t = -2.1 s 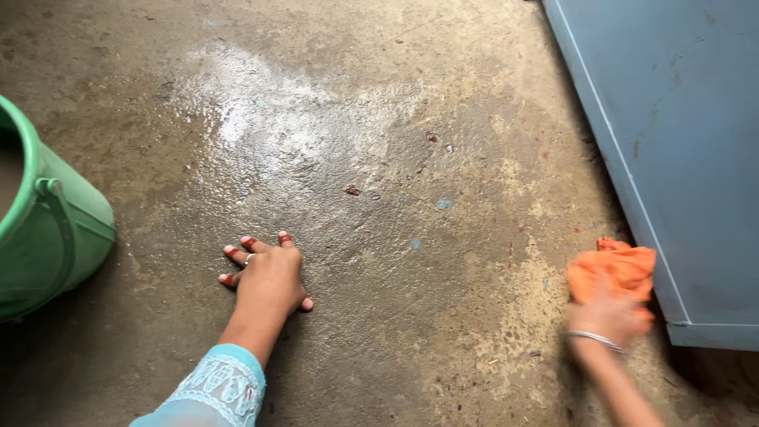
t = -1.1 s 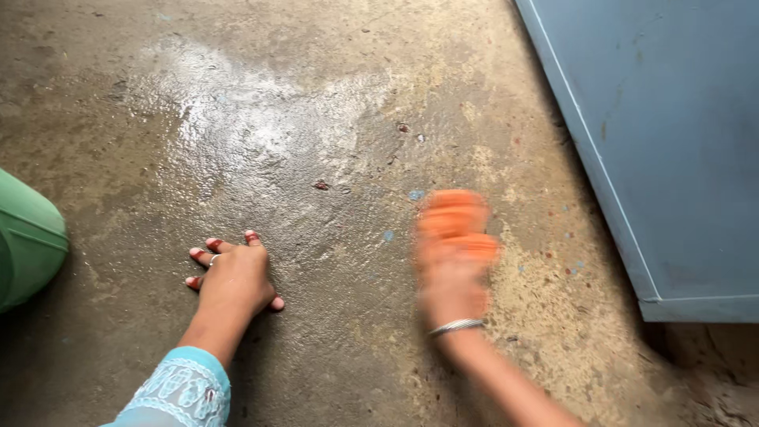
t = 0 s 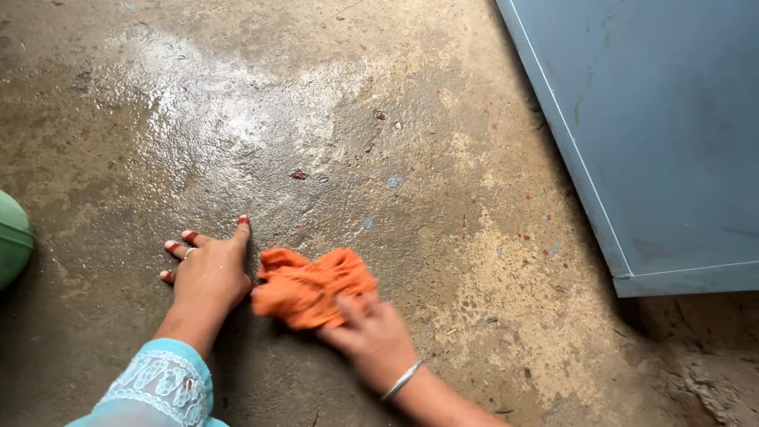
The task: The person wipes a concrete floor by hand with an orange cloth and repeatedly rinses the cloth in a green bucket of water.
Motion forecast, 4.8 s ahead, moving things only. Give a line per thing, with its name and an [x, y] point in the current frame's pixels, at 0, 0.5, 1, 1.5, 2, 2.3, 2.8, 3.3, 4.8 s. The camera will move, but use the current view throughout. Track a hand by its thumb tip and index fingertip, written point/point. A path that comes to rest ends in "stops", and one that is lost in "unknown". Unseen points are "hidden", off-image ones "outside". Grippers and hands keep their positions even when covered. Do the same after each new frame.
orange cloth: [313, 288] [550, 268] [421, 274] [438, 253] [572, 258] [464, 255] [555, 259] [339, 296] [498, 248]
left hand: [260, 293]/[244, 216] [264, 297]/[251, 222] [264, 295]/[248, 222] [268, 298]/[256, 222] [294, 299]/[247, 219] [296, 299]/[252, 220] [287, 302]/[269, 218] [286, 300]/[274, 216] [288, 302]/[281, 218]
right hand: [352, 331]/[328, 320] [509, 261]/[520, 249] [424, 290]/[404, 273] [423, 290]/[428, 266] [543, 287]/[559, 262] [446, 295]/[451, 272] [541, 276]/[552, 271] [365, 339]/[345, 303] [480, 263]/[488, 247]

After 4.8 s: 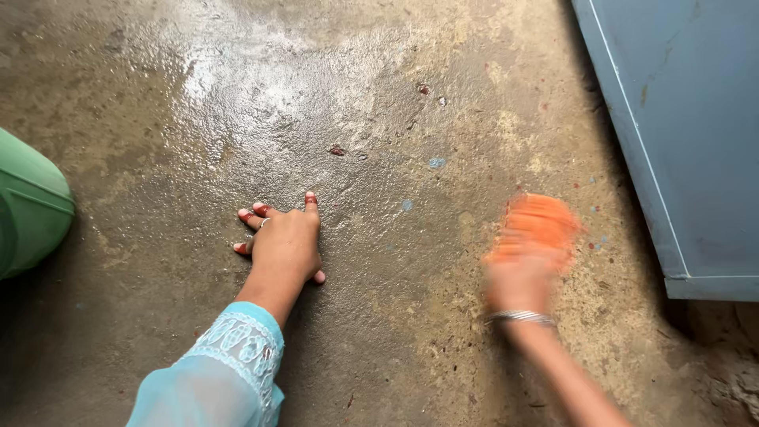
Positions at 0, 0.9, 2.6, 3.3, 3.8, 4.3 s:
orange cloth: [536, 234] [445, 226] [446, 217] [509, 214] [575, 252] [424, 243]
right hand: [515, 249]/[525, 232] [432, 266]/[425, 249] [421, 254]/[422, 230] [471, 247]/[483, 237] [574, 272]/[590, 241] [418, 271]/[420, 248]

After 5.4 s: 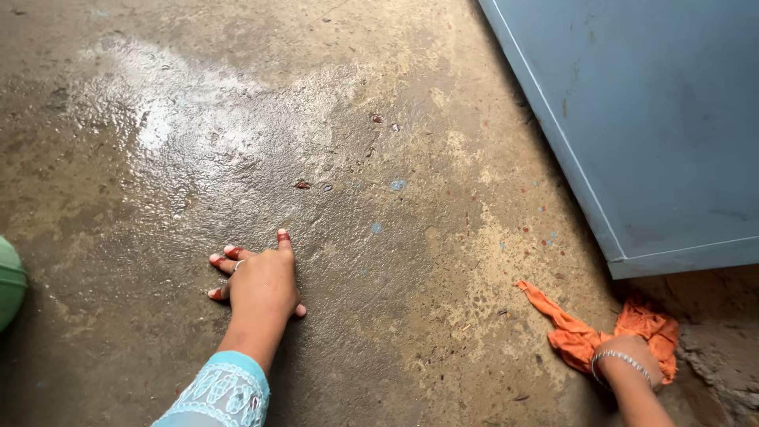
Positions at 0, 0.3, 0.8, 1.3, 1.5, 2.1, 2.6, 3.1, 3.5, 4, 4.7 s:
orange cloth: [619, 333] [533, 295] [501, 242] [298, 293] [322, 292] [275, 302] [216, 312] [263, 282] [165, 316] [247, 287] [372, 304]
left hand: [300, 307]/[284, 226] [298, 306]/[283, 224] [301, 304]/[282, 241] [323, 363]/[308, 321] [363, 328]/[308, 285] [316, 317]/[310, 285] [249, 330]/[234, 293] [277, 296]/[280, 278] [208, 329]/[197, 295] [262, 314]/[254, 293] [405, 300]/[403, 273]
right hand: [602, 335]/[627, 342] [486, 303]/[494, 281] [499, 277]/[500, 259] [320, 339]/[310, 323] [415, 278]/[407, 267] [457, 261]/[446, 251] [473, 271]/[465, 258] [468, 269]/[459, 253] [481, 279]/[473, 265] [440, 316]/[458, 248] [444, 311]/[454, 246]

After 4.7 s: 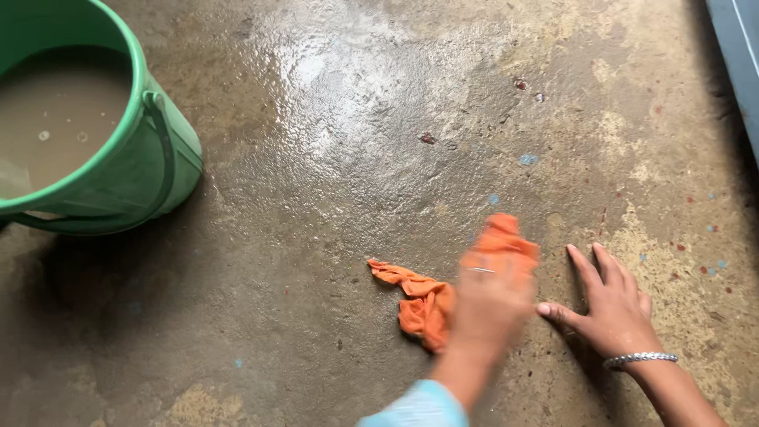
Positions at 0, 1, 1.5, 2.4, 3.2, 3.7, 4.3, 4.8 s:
orange cloth: [471, 279] [312, 266] [461, 288] [469, 295] [492, 292] [436, 266] [460, 239] [365, 203]
left hand: [508, 284]/[513, 255] [308, 273]/[311, 252] [481, 301]/[465, 295] [472, 306]/[474, 284] [513, 309]/[516, 291] [421, 303]/[394, 258] [475, 267]/[480, 240] [378, 232]/[376, 231]
right hand: [544, 313]/[572, 246] [537, 313]/[569, 252] [537, 313]/[570, 251] [542, 313]/[574, 254] [545, 315]/[572, 256] [537, 316]/[569, 256] stops

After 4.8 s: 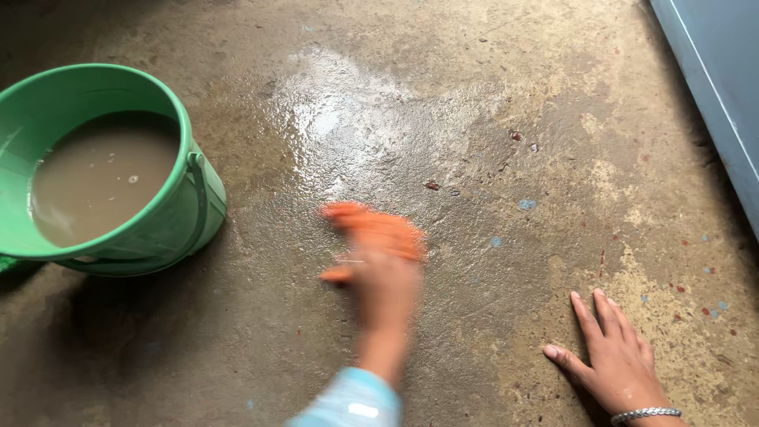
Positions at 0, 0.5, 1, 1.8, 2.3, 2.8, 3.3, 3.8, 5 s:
orange cloth: [377, 240] [359, 217] [490, 301] [424, 298] [196, 289] [484, 318] [240, 292] [436, 305] [193, 303]
left hand: [389, 267]/[388, 266] [363, 217]/[380, 198] [476, 312]/[478, 264] [425, 307]/[423, 280] [207, 311]/[193, 276] [501, 355]/[505, 333] [251, 314]/[228, 285] [447, 329]/[453, 311] [196, 321]/[175, 301]
right hand: [547, 349]/[574, 294] [548, 351]/[574, 298] [553, 349]/[580, 293] [546, 347]/[574, 294] [545, 344]/[574, 293] [560, 344]/[588, 287] [551, 346]/[582, 294] stops

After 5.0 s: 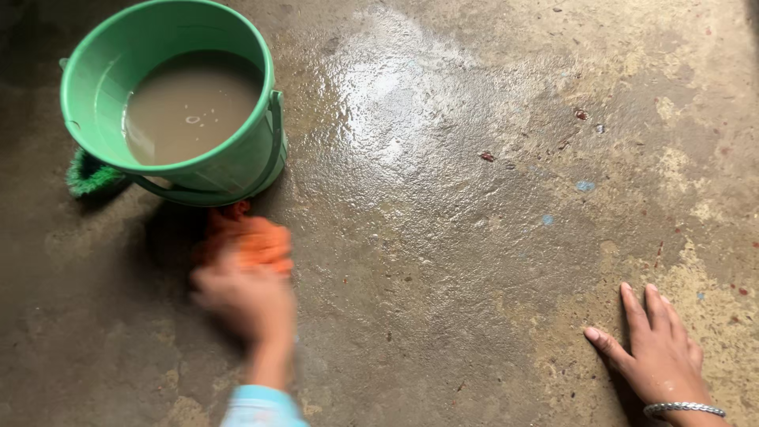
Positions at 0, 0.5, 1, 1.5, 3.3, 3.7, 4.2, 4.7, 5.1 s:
orange cloth: [247, 246] [529, 285] [425, 254] [407, 221] [387, 137] [471, 168] [411, 107] [428, 197] [450, 130]
left hand: [248, 262]/[231, 241] [536, 311]/[540, 301] [441, 295]/[433, 261] [400, 241]/[407, 237] [402, 154]/[397, 135] [464, 189]/[469, 175] [412, 149]/[426, 122] [322, 231]/[349, 208] [280, 162]/[299, 82]
right hand: [587, 332]/[627, 287] [595, 334]/[632, 285] [598, 338]/[630, 286] [605, 349]/[630, 295] [532, 282]/[539, 191] [529, 290]/[535, 202] [530, 297]/[544, 203] [428, 189]/[468, 157] [458, 148]/[465, 111]

